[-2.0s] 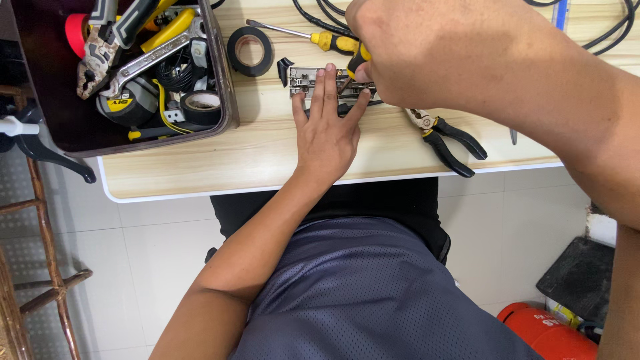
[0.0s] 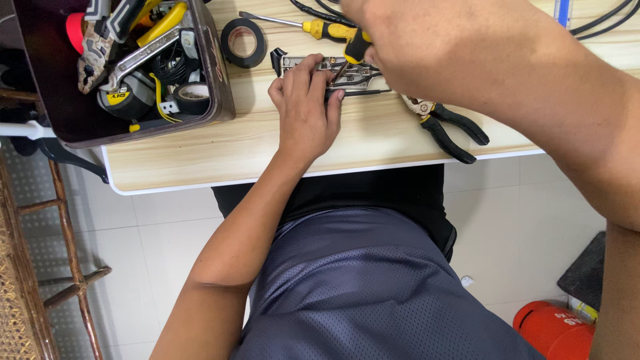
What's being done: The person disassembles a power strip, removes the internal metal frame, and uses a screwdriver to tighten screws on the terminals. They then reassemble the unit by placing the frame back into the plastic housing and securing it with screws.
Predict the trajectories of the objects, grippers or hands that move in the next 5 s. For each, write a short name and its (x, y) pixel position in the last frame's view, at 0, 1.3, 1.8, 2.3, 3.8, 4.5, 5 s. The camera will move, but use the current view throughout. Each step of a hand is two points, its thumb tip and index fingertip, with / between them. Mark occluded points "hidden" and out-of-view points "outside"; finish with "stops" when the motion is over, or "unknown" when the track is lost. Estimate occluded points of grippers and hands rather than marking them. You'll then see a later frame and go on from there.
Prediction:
black and yellow screwdriver: (355, 48) (336, 42) (327, 46) (330, 27) (314, 29) (419, 112) (388, 128)
small black screwdriver: (348, 93) (348, 93) (322, 158) (319, 167) stops
left hand: (341, 94)/(331, 74) (329, 87)/(318, 46) (337, 94)/(324, 51) (341, 94)/(329, 50) (337, 87)/(328, 50) (342, 87)/(329, 47) (344, 86)/(330, 47)
right hand: (388, 22)/(367, 4) (370, 7)/(379, 1) (362, 14)/(364, 9) (367, 9)/outside (360, 17)/(364, 11) (445, 128)/(453, 101) (392, 147)/(392, 127)

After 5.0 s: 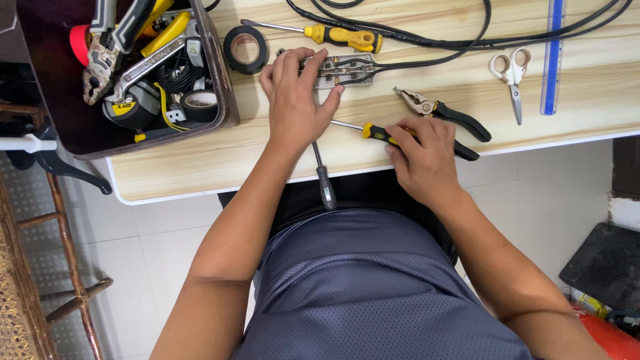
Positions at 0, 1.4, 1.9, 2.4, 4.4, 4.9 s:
black and yellow screwdriver: (385, 134) (381, 118) stops
small black screwdriver: (322, 172) (348, 138) stops
left hand: (340, 91)/(324, 53) (337, 96)/(351, 84) (335, 97)/(350, 88) (338, 90)/(352, 88) (307, 102)/(294, 63) (338, 122)/(343, 91)
right hand: (391, 149)/(390, 130) (365, 150)/(358, 139) (372, 103)/(362, 86) (380, 101)/(367, 80) unknown

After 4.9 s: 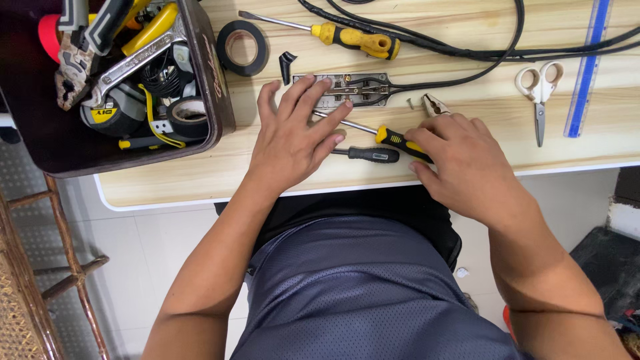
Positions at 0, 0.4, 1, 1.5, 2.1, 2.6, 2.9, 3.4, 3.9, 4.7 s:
black and yellow screwdriver: (393, 138) (434, 128) (406, 99) (390, 94) (374, 95) (370, 98) (362, 93) (360, 89) (465, 122) (361, 139)
left hand: (342, 138)/(349, 106) (327, 127)/(337, 89) (321, 133)/(340, 112) (319, 136)/(341, 111) (318, 135)/(342, 111) (319, 138)/(343, 114) (319, 142)/(342, 115) (320, 145)/(341, 114) (300, 132)/(318, 99) (340, 160)/(341, 135)
right hand: (412, 165)/(407, 139) (463, 150)/(461, 114) (442, 101)/(428, 72) (421, 107)/(410, 69) (393, 89)/(368, 57) (378, 107)/(377, 57) (366, 102)/(374, 59) (357, 99)/(368, 51) (507, 139)/(500, 100) (414, 138)/(412, 112)

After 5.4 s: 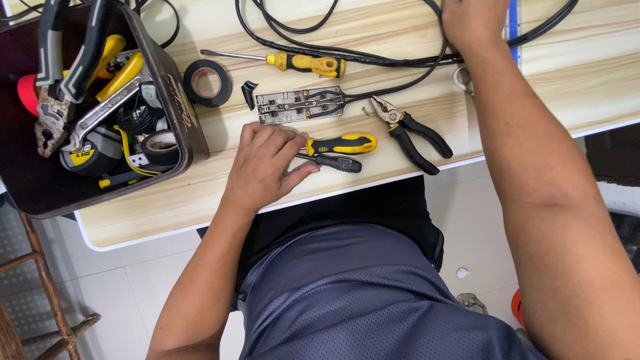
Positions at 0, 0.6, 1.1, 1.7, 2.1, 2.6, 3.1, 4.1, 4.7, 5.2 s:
power strip base with metal terminals and cord: (300, 104) (300, 104) (300, 104) (300, 104) (300, 104) (311, 104) (301, 109) (283, 115) (284, 113) (289, 113)
white power strip cover: hidden hidden hidden (427, 100) (442, 73) (422, 57) (440, 67) stops
left hand: (317, 171)/(304, 139) (320, 172)/(305, 139) (296, 152)/(286, 139) (252, 130)/(251, 122) (266, 121)/(262, 111) (304, 111)/(304, 85) (261, 135)/(272, 81) (268, 127)/(269, 106) (287, 126)/(282, 102) (284, 129)/(278, 103)

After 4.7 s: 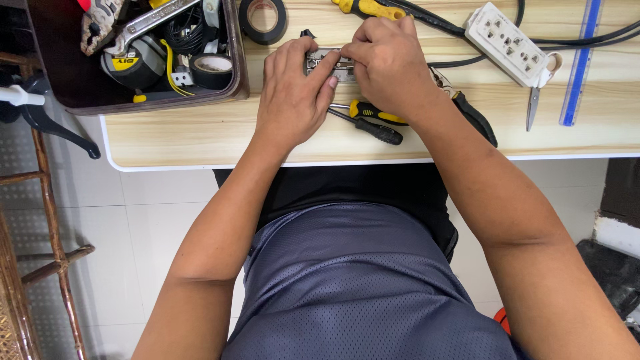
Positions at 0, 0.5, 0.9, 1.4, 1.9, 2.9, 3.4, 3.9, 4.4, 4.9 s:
power strip base with metal terminals and cord: (335, 66) (341, 66) (341, 65) (342, 66) (340, 67) (341, 68) (341, 67) (339, 66) (373, 64) (373, 64)
left hand: (335, 80)/(336, 53) (332, 83)/(332, 53) (331, 85)/(333, 54) (333, 90)/(339, 54) (324, 89)/(331, 53) (327, 90)/(338, 58) (327, 90)/(336, 57) (325, 90)/(333, 56) (350, 49)/(350, 53) (343, 43)/(344, 53)
right hand: (362, 57)/(347, 54) (358, 61)/(347, 56) (358, 60)/(349, 53) (357, 58)/(350, 54) (356, 50)/(353, 46) (355, 57)/(356, 55) (352, 58)/(354, 54) (370, 46)/(365, 38) (475, 118)/(484, 105) (440, 115)/(446, 92)

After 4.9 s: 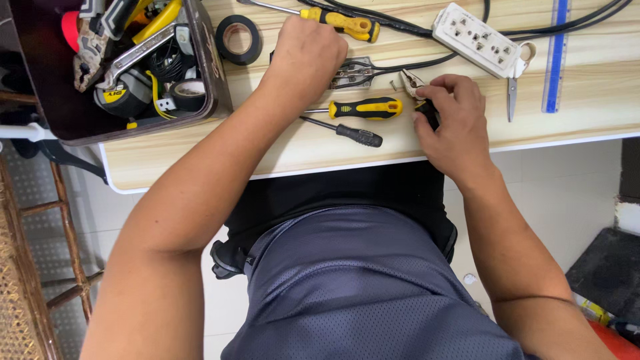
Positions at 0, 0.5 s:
right hand: (417, 117)/(420, 94) (358, 149)/(355, 126)

